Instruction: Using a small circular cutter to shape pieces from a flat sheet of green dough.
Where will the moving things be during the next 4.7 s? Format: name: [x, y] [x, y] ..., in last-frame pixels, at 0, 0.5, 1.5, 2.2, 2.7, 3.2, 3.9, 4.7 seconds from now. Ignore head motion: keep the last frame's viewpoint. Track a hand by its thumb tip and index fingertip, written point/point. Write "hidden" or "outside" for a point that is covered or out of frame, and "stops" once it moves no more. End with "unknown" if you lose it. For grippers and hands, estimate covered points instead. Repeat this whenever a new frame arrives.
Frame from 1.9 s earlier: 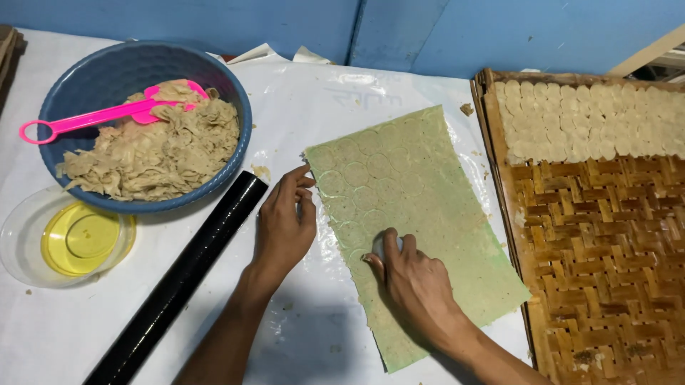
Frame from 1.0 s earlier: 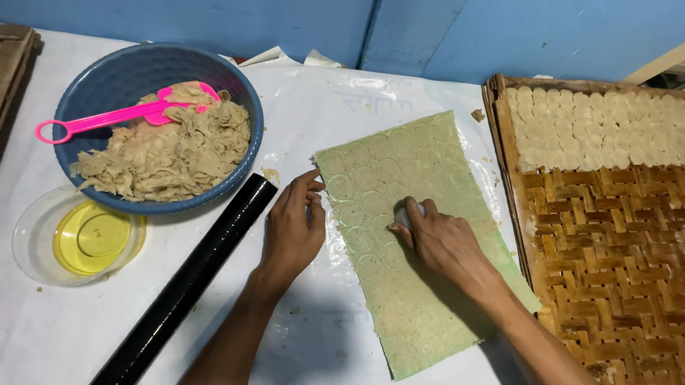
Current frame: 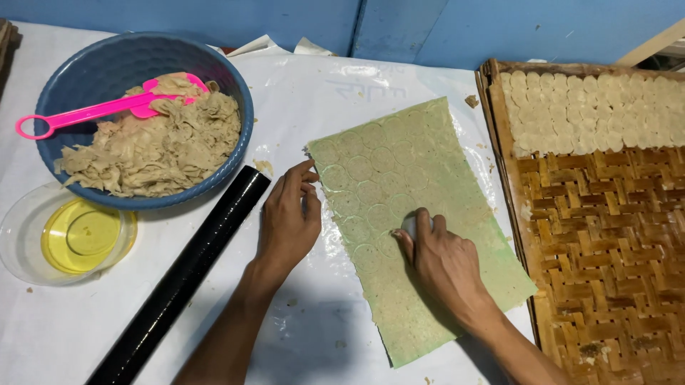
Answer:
small translucent round cutter: [412, 227] [447, 202] [471, 183] [422, 216] [414, 209] [427, 208] [425, 235] [439, 204]
left hand: [307, 194]/[312, 165] [305, 195]/[309, 166] [300, 194]/[293, 154] stops
right hand: [400, 237]/[416, 219] [438, 211]/[447, 197] [470, 174]/[469, 177] [417, 228]/[425, 205] [405, 213]/[417, 203] [420, 219]/[426, 205] [417, 240]/[429, 226] [433, 215]/[439, 195]

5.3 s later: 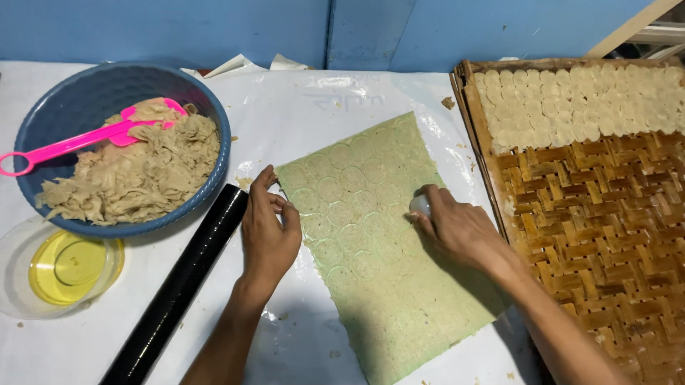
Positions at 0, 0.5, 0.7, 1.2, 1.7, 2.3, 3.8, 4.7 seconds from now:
small translucent round cutter: [421, 205] [432, 230] [430, 227] [455, 210] [442, 193] [465, 219] [426, 278] [344, 303]
right hand: [416, 216]/[421, 201] [429, 238]/[432, 220] [424, 235]/[433, 221] [449, 221]/[455, 200] [435, 203]/[444, 188] [460, 231]/[465, 210] [415, 289]/[428, 262] [334, 314]/[353, 278]

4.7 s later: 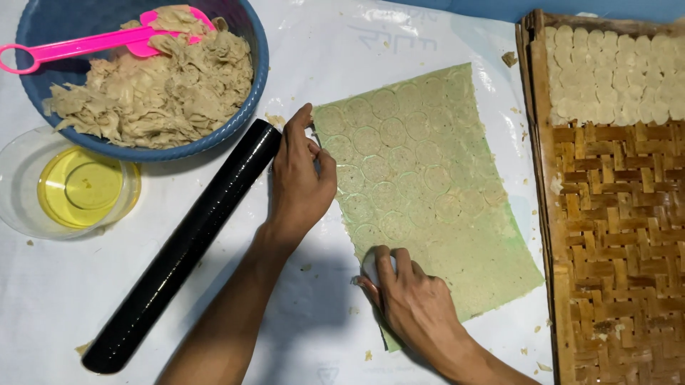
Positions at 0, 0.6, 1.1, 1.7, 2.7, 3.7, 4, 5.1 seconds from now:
small translucent round cutter: [372, 266] [390, 299] [385, 296] [427, 333] [376, 270] [398, 206] [397, 207] [423, 204]
green sheet with flattened dough: [424, 198] [424, 198] [424, 198] [421, 189] [430, 166] stops
left hand: [319, 157]/[306, 109] [320, 155]/[308, 108] [320, 155]/[309, 109] [327, 158]/[306, 105] [330, 160]/[309, 105] stops
right hand: [361, 276]/[385, 243] [380, 314]/[399, 278] [375, 306]/[401, 274] [421, 341]/[434, 314] [363, 280]/[395, 249] [391, 211]/[410, 192] [389, 218]/[406, 193] [418, 212]/[430, 190]

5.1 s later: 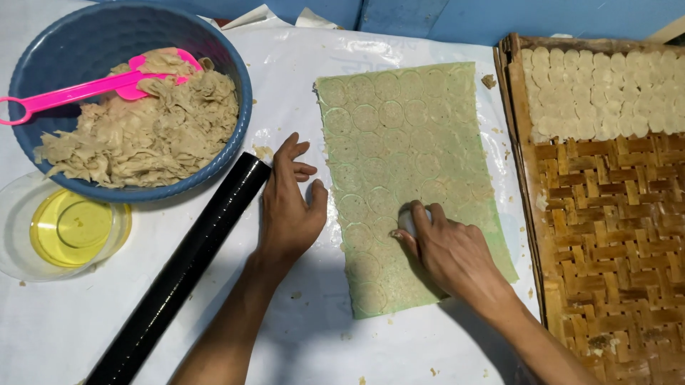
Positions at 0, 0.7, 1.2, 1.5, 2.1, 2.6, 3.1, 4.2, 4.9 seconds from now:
small translucent round cutter: [408, 221] [447, 222] [434, 216] [434, 217] [468, 221] [461, 212] [503, 220] [473, 316] [394, 251]
right hand: [402, 230]/[414, 208] [444, 232]/[449, 204] [426, 227]/[438, 206] [429, 226]/[437, 207] [461, 230]/[469, 208] [454, 219]/[469, 206] [497, 229]/[508, 209] [471, 321]/[469, 301] [382, 264]/[398, 231]

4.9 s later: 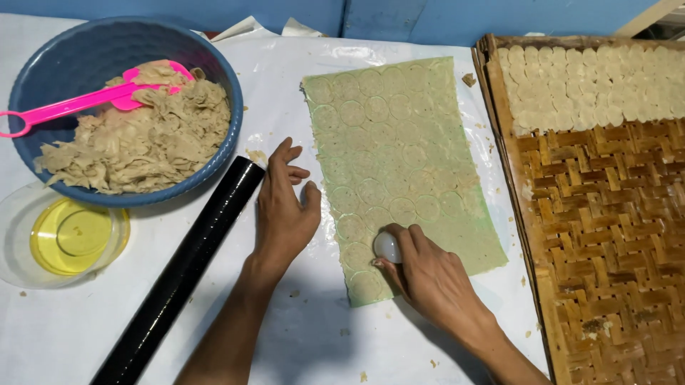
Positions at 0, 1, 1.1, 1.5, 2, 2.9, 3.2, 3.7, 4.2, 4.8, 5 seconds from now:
small translucent round cutter: [387, 247] [407, 250] [401, 271] [386, 278] [391, 280] [404, 235] [428, 253] [412, 268] [412, 269] [430, 230] [428, 234]
right hand: [376, 259]/[391, 228] [401, 256]/[418, 235] [392, 282]/[409, 252] [378, 286]/[394, 258] [383, 286]/[397, 263] [395, 244]/[414, 225] [415, 263]/[436, 237] [402, 274]/[427, 253] [404, 276]/[422, 254] [422, 238]/[438, 222] [424, 242]/[434, 224]

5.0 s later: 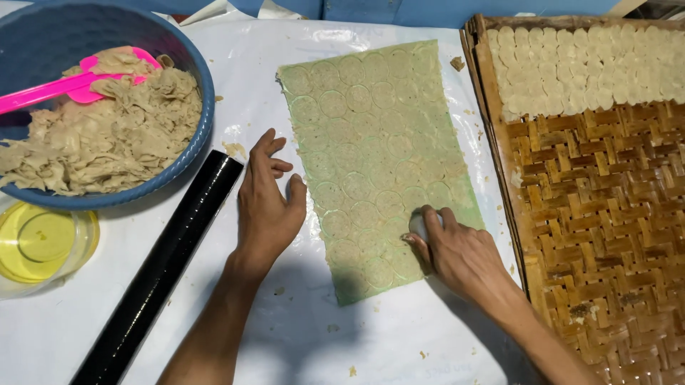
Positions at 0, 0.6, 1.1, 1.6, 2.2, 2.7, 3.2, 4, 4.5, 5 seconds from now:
small translucent round cutter: [418, 225] [440, 279] [426, 244] [415, 244] [437, 209] [433, 208] [443, 238] [468, 216] [453, 219] [475, 181]
left hand: [292, 181]/[272, 135] [293, 185]/[270, 133] [291, 185]/[267, 134] [292, 184]/[269, 133] [291, 181]/[269, 134] [290, 181]/[268, 135] [289, 185]/[268, 133] [287, 180]/[265, 134] [286, 183]/[265, 137] [269, 173]/[257, 135]
right hand: [414, 233]/[425, 214] [437, 285]/[446, 265] [419, 256]/[431, 224] [406, 253]/[425, 226] [434, 216]/[442, 196] [426, 215]/[436, 198] [435, 245]/[451, 222] [462, 224]/[470, 203] [449, 223]/[460, 211] [469, 182]/[482, 165]

